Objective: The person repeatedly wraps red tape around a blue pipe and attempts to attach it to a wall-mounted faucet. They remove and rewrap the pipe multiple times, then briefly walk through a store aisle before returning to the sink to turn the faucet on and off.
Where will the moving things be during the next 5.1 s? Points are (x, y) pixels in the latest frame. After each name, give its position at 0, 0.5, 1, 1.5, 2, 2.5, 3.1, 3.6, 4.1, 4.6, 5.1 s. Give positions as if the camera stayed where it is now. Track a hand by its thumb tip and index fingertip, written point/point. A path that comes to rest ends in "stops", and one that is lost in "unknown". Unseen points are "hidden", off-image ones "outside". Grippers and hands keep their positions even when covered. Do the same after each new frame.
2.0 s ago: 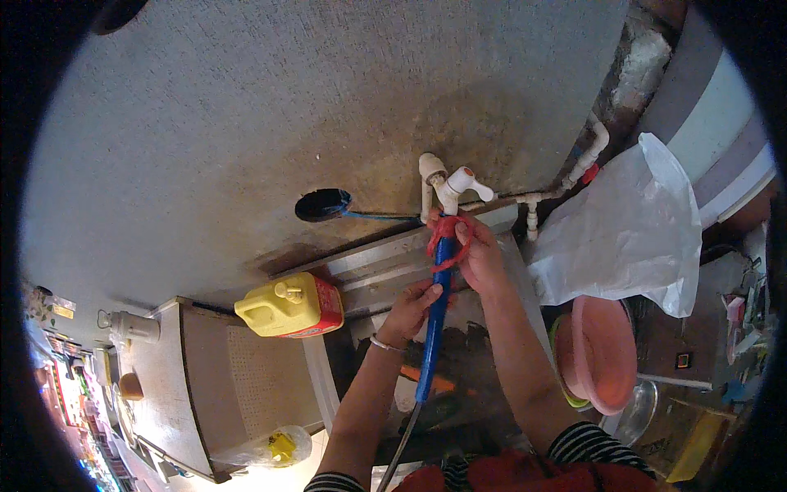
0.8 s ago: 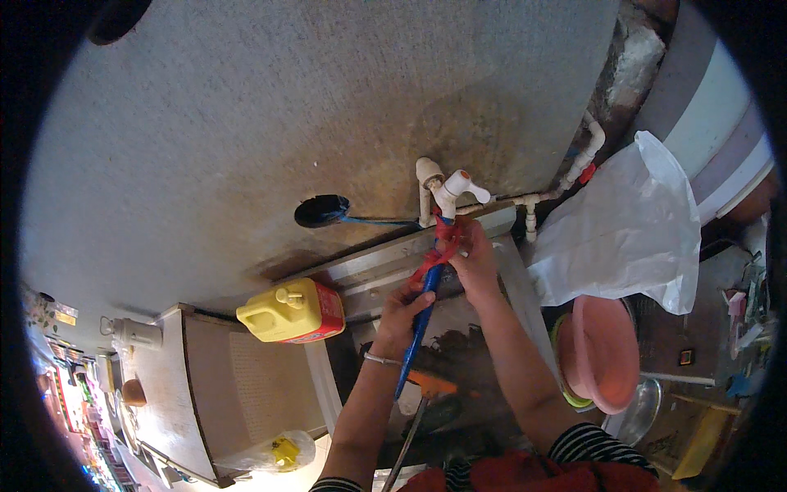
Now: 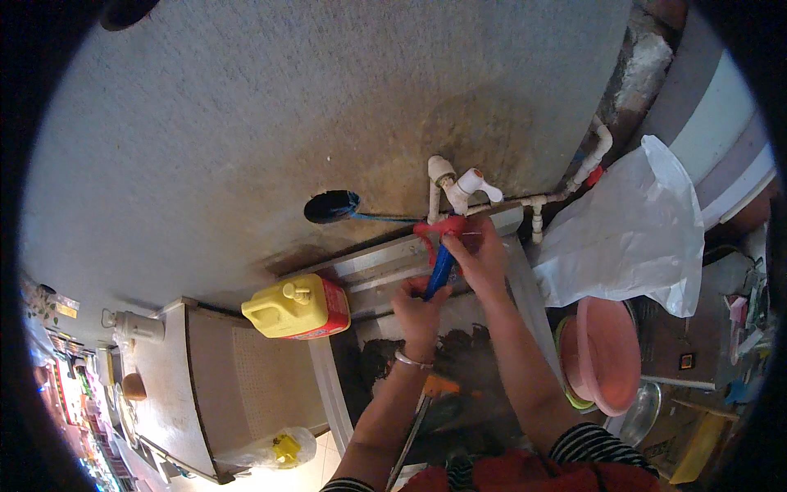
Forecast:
blue pipe with red tape: (435, 283) (437, 318) (431, 294) (446, 323) (436, 300) (449, 328) (428, 301) (445, 319) (451, 325) (455, 333) (449, 324)
left hand: (449, 289)/(427, 283) (442, 300)/(450, 296) (440, 298)/(426, 290) (441, 307)/(460, 305) (443, 307)/(428, 294) (442, 298)/(458, 295) (440, 292)/(428, 282) (453, 298)/(458, 296) (451, 277)/(462, 275) (459, 266)/(463, 268) (449, 258)/(457, 262)
right hand: (450, 239)/(461, 224) (463, 223)/(446, 216) (445, 229)/(460, 218) (467, 224)/(444, 221) (452, 229)/(467, 221) (482, 235)/(476, 224) (443, 229)/(452, 228) (467, 224)/(445, 221) (461, 226)/(457, 229) (494, 226)/(494, 220) (462, 227)/(472, 214)

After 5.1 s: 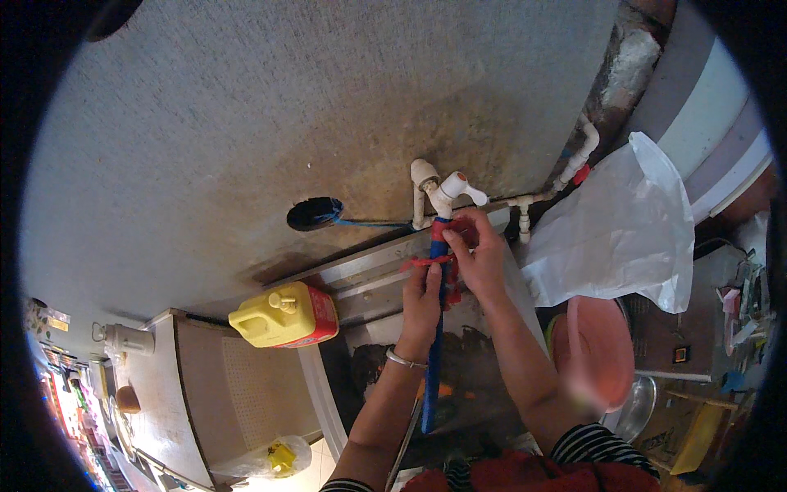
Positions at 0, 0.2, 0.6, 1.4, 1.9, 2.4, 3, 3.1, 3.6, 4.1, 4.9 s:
blue pipe with red tape: (438, 330) (436, 333) (434, 330) (437, 258) (429, 326) (426, 296) (426, 284) (428, 281) (426, 283) (421, 294) (432, 295)
left hand: (435, 263)/(444, 267) (435, 264)/(445, 269) (436, 261)/(446, 265) (446, 263)/(434, 255) (434, 301)/(453, 302) (438, 297)/(430, 305) (436, 300)/(422, 293) (437, 299)/(425, 291) (432, 301)/(425, 288) (426, 308)/(414, 300) (439, 308)/(432, 297)
right hand: (447, 231)/(458, 217) (451, 235)/(460, 223) (458, 232)/(455, 231) (441, 236)/(448, 227) (443, 235)/(429, 227) (440, 230)/(436, 230) (432, 229)/(438, 219) (430, 232)/(438, 218) (440, 247)/(430, 238) (460, 235)/(467, 227) (443, 232)/(441, 224)

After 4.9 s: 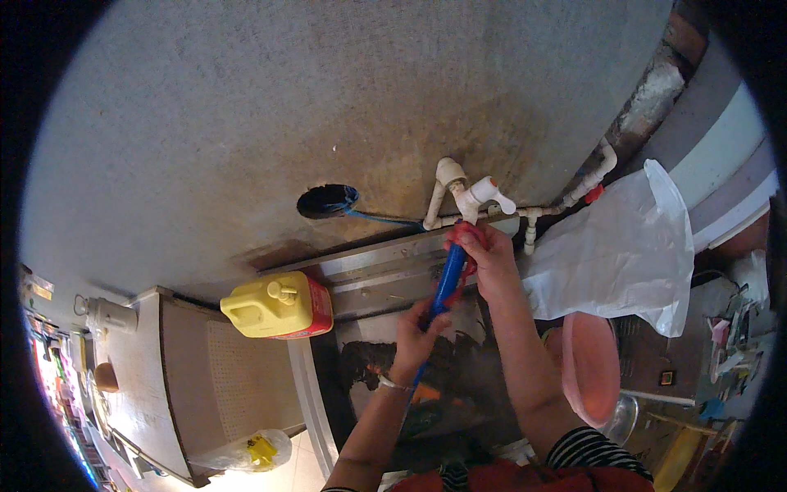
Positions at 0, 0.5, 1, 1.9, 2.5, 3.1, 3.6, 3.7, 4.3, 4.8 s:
blue pipe with red tape: (441, 299) (431, 329) (441, 304) (435, 329) (384, 475) outside outside outside outside outside
left hand: (446, 313)/(439, 301) (442, 306)/(447, 298) (450, 302)/(438, 292) (448, 323)/(447, 308) (400, 459)/(395, 452) outside outside outside outside outside
right hand: (462, 235)/(458, 227) (489, 237)/(463, 218) (461, 235)/(460, 223) (443, 306)/(448, 270) outside outside outside outside outside outside

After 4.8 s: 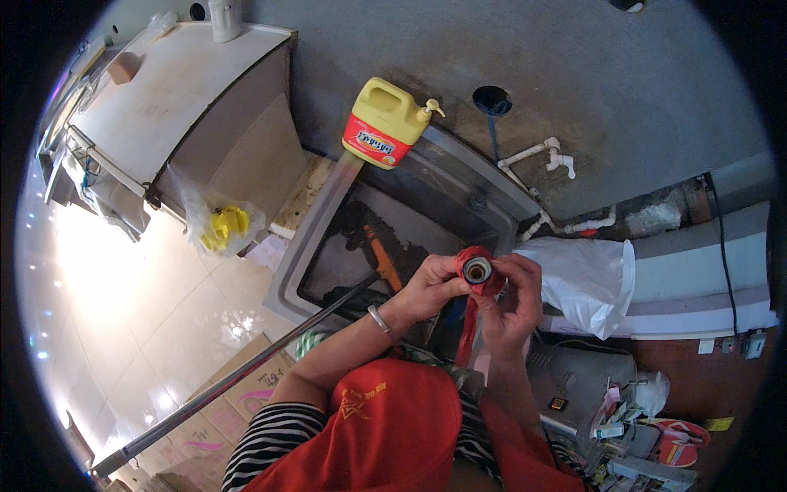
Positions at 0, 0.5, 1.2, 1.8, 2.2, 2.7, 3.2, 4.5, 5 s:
blue pipe with red tape: (475, 271) (485, 262) (487, 235) (500, 191) (504, 178) (508, 177) (504, 185) (493, 191) (491, 190)
left hand: (473, 286)/(484, 276) (476, 275)/(487, 267) (456, 226)/(459, 220) (496, 199)/(498, 185) (498, 184)/(502, 169) (505, 183)/(506, 171) (497, 190)/(503, 173) (487, 201)/(483, 190) (488, 199)/(482, 190)
right hand: (475, 289)/(497, 264) (490, 289)/(501, 244) (518, 229)/(527, 214) (516, 183)/(521, 183) (525, 169)/(528, 170) (533, 176)/(525, 167) (532, 171)/(527, 169) (526, 172)/(531, 171) (508, 201)/(513, 197)

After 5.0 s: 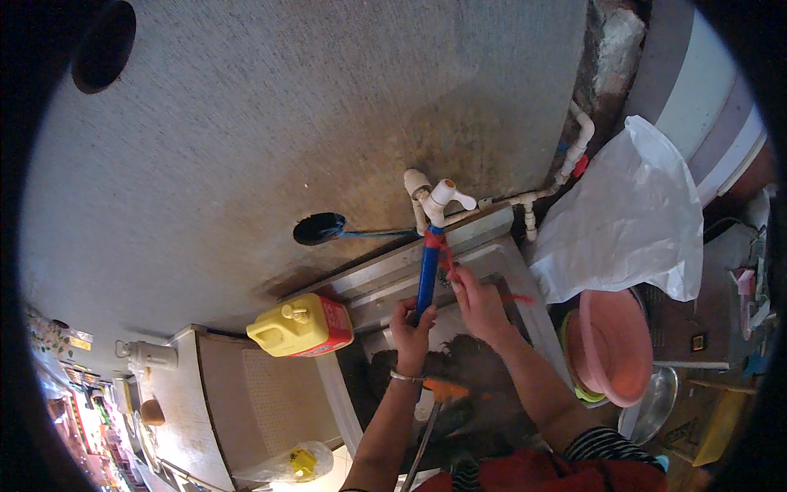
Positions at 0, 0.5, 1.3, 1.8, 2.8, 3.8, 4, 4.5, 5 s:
left hand: (432, 308)/(420, 303) (432, 309)/(419, 303) (432, 310)/(427, 305) (432, 313)/(410, 296) (429, 306)/(422, 299) (439, 290)/(422, 280) (430, 290)/(429, 285) (438, 293)/(424, 277) (437, 295)/(419, 273)
right hand: (451, 290)/(454, 276) (446, 226)/(429, 219) (437, 237)/(421, 223) (422, 240)/(426, 235) (429, 242)/(426, 228) stops

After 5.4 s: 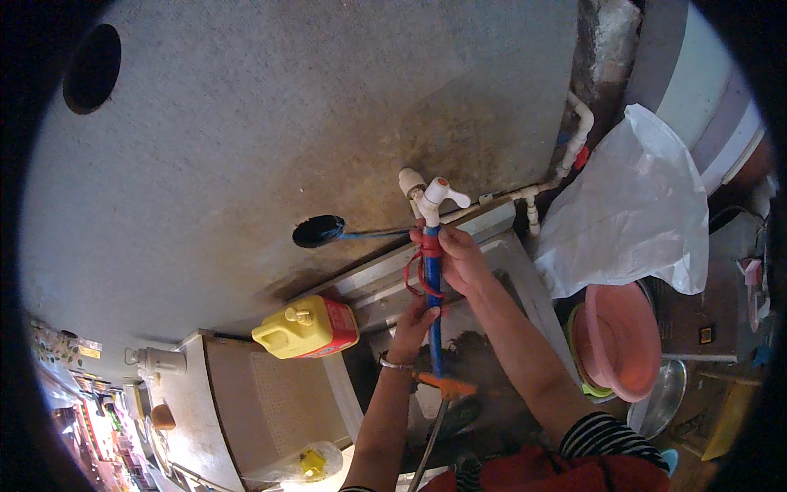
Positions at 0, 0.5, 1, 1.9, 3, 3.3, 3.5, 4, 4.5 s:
blue pipe with red tape: (434, 303) (419, 304) (420, 317) (423, 320) (455, 318) (450, 333) (448, 329) (449, 327) (456, 334)
left hand: (438, 309)/(438, 297) (430, 313)/(421, 300) (407, 346)/(414, 347) (424, 357)/(418, 352) (460, 366)/(441, 353) (440, 380)/(455, 371) (442, 378)/(454, 374) (453, 380)/(432, 363) (451, 385)/(469, 381)
right hand: (443, 230)/(423, 221) (422, 234)/(431, 228) (430, 229)/(425, 229) (439, 225)/(440, 227) (449, 212)/(456, 210) (462, 208)/(459, 207) (464, 210)/(455, 208) (454, 212)/(460, 207) (462, 215)/(454, 211)

